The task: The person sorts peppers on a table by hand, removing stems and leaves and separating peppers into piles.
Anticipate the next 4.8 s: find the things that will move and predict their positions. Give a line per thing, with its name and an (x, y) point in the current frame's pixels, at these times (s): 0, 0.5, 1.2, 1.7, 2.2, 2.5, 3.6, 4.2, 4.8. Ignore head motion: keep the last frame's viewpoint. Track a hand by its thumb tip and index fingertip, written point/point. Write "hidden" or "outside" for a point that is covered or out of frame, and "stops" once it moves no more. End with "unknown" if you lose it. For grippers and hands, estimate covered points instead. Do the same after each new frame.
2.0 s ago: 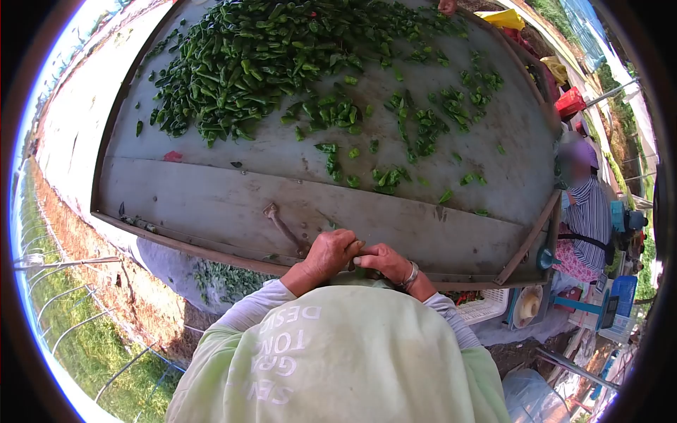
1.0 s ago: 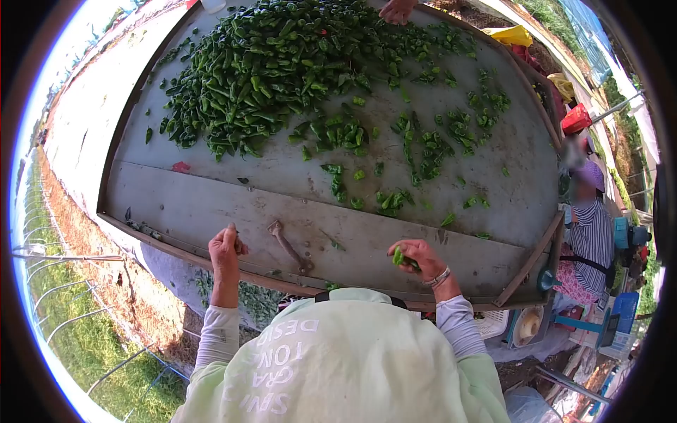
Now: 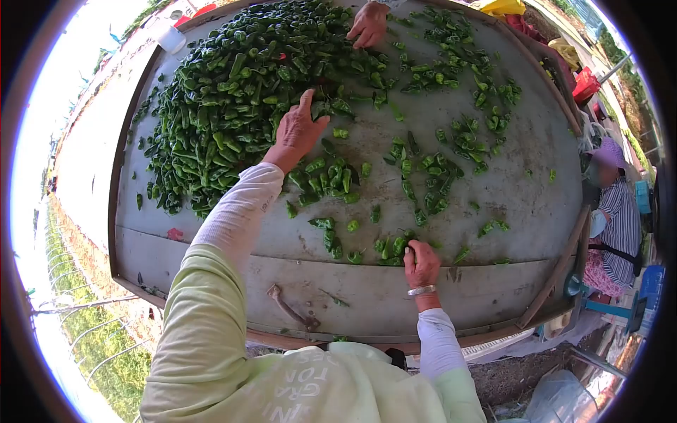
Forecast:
green pepper: hidden hidden hidden (373, 320) (378, 352) (397, 351) hidden hidden hidden
left hand: (323, 117)/(308, 93) (388, 197)/(392, 189) (357, 244)/(364, 240) (366, 298)/(370, 291) (370, 338)/(378, 334) (337, 329)/(344, 327) (209, 290)/(191, 279) (278, 200)/(251, 200) (278, 198)/(250, 199)
right hand: (410, 248)/(411, 244) (411, 248)/(413, 243) (403, 263)/(399, 258) (374, 323)/(370, 318) (373, 365)/(369, 359) (389, 344)/(381, 342) (519, 344)/(523, 341) (413, 258)/(413, 240) (436, 203)/(439, 189)

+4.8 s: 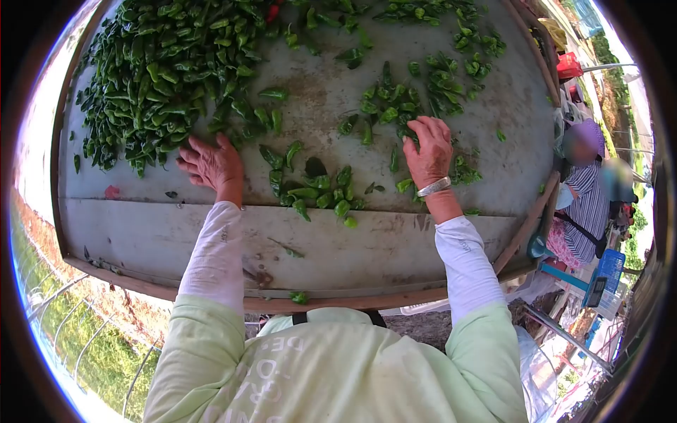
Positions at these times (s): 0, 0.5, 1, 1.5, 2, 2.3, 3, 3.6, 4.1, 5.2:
bunch of pepper leaves: hidden (399, 121) (311, 167) (323, 130) (351, 79) (389, 81) (339, 9) (399, 44) hidden (373, 8)
right hand: (408, 140)/(413, 125) (402, 138)/(401, 131) (317, 167)/(316, 162) (331, 124)/(326, 115) (349, 71)/(348, 65) (394, 73)/(386, 69) (336, 11)/(336, 2) (390, 35)/(389, 40) (356, 14)/(356, 1) (370, 4)/outside

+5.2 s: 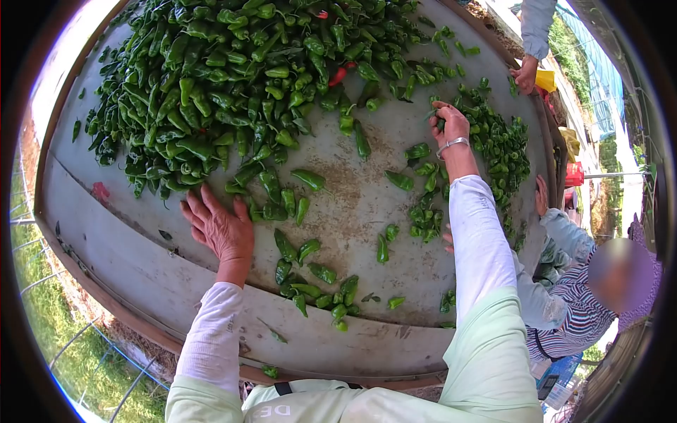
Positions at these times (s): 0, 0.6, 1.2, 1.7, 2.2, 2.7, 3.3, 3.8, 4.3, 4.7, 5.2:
bunch of pepper leaves: (437, 114) (404, 107) (422, 165) (408, 166) (293, 174) hidden hidden hidden hidden hidden hidden
long red pepper: (337, 76) (337, 76) (337, 76) (337, 76) (337, 76) (337, 76) (341, 76) (342, 109) (401, 174) stops
short red pepper: (350, 65) (350, 65) (350, 65) (350, 65) (350, 65) (350, 65) (349, 101) (348, 134) (426, 203) (408, 218) (409, 222)
right hand: (437, 110)/(432, 101) (408, 111)/(406, 103) (433, 165)/(428, 159) (417, 166)/(418, 161) (270, 195)/(263, 181) (326, 195)/(332, 165) (339, 83)/(351, 62) (347, 143)/(356, 115) (430, 208)/(434, 190) (408, 231)/(421, 208) (410, 251)/(416, 236)

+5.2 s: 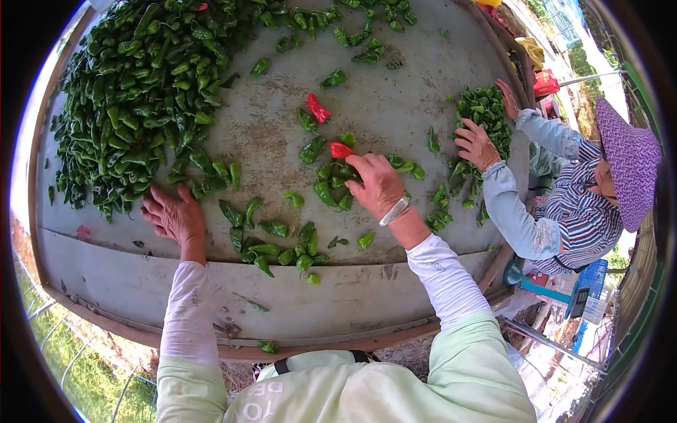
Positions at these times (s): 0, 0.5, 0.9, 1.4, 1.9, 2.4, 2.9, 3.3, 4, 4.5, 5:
long red pepper: (317, 108) (317, 108) (317, 108) (305, 113) (362, 272) (422, 352) hidden hidden hidden hidden hidden
short red pepper: (341, 150) (325, 151) (340, 141) (317, 107) (380, 270) (424, 359) hidden hidden hidden hidden hidden
dark green pepper: hidden hidden hidden hidden (380, 312) (415, 373) hidden hidden hidden hidden hidden
cluster of green peppers: (273, 241) (273, 241) (273, 241) (273, 241) (273, 241) (273, 241) (273, 241) (273, 241) (331, 223) (384, 173) (384, 173)
left hand: (180, 184)/(149, 185) (179, 185)/(149, 186) (180, 187)/(150, 186) (180, 187)/(149, 186) (181, 183)/(151, 185) (180, 180)/(150, 183) (182, 186)/(151, 186) (185, 188)/(153, 185) (320, 271)/(323, 226) (376, 149)/(374, 124) (329, 219)/(334, 214)
right hand: (354, 180)/(352, 161) (337, 165)/(329, 146) (339, 153)/(341, 134) (314, 112)/(317, 98) (382, 275)/(369, 260) (430, 359)/(427, 354) (401, 300)/(423, 291) (395, 231)/(419, 217) (381, 249)/(395, 237) stops

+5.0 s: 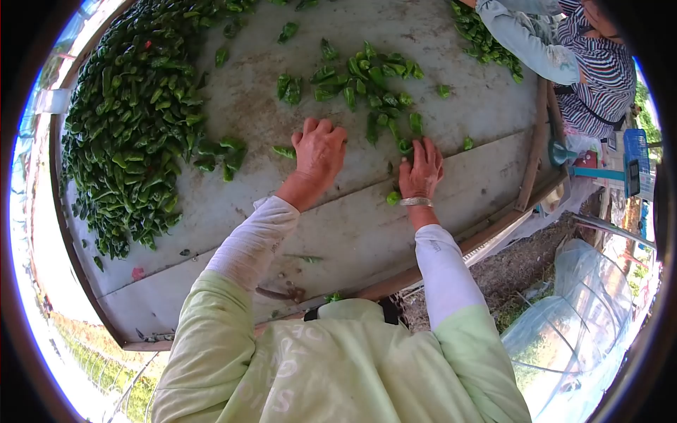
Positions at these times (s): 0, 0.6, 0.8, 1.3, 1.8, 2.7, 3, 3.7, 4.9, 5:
handful of green peppers: hidden hidden hidden hidden hidden (184, 163) (206, 148) (284, 181) stops
left hand: (339, 146)/(341, 139) (384, 165)/(386, 165) (385, 172)/(387, 168) (389, 184)/(390, 182) (191, 236)/(189, 232) (171, 223)/(143, 206) (193, 122)/(165, 103) (249, 137)/(245, 120) (223, 76)/(223, 73) (231, 83)/(232, 79)

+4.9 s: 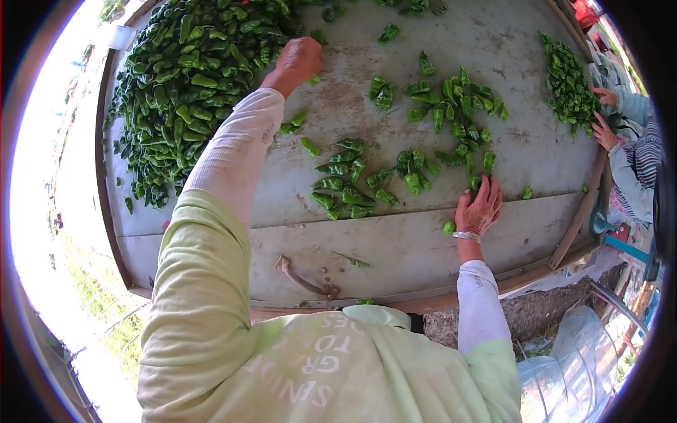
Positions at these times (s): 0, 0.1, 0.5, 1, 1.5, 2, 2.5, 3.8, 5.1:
small green leaf scraps: hidden hidden (286, 156) (217, 273) hidden hidden hidden hidden hidden
left hand: (315, 59)/(315, 55) (325, 69)/(325, 64) (284, 148)/(289, 143) (213, 269)/(214, 265) (206, 318)/(188, 313) (275, 240)/(249, 221) stops

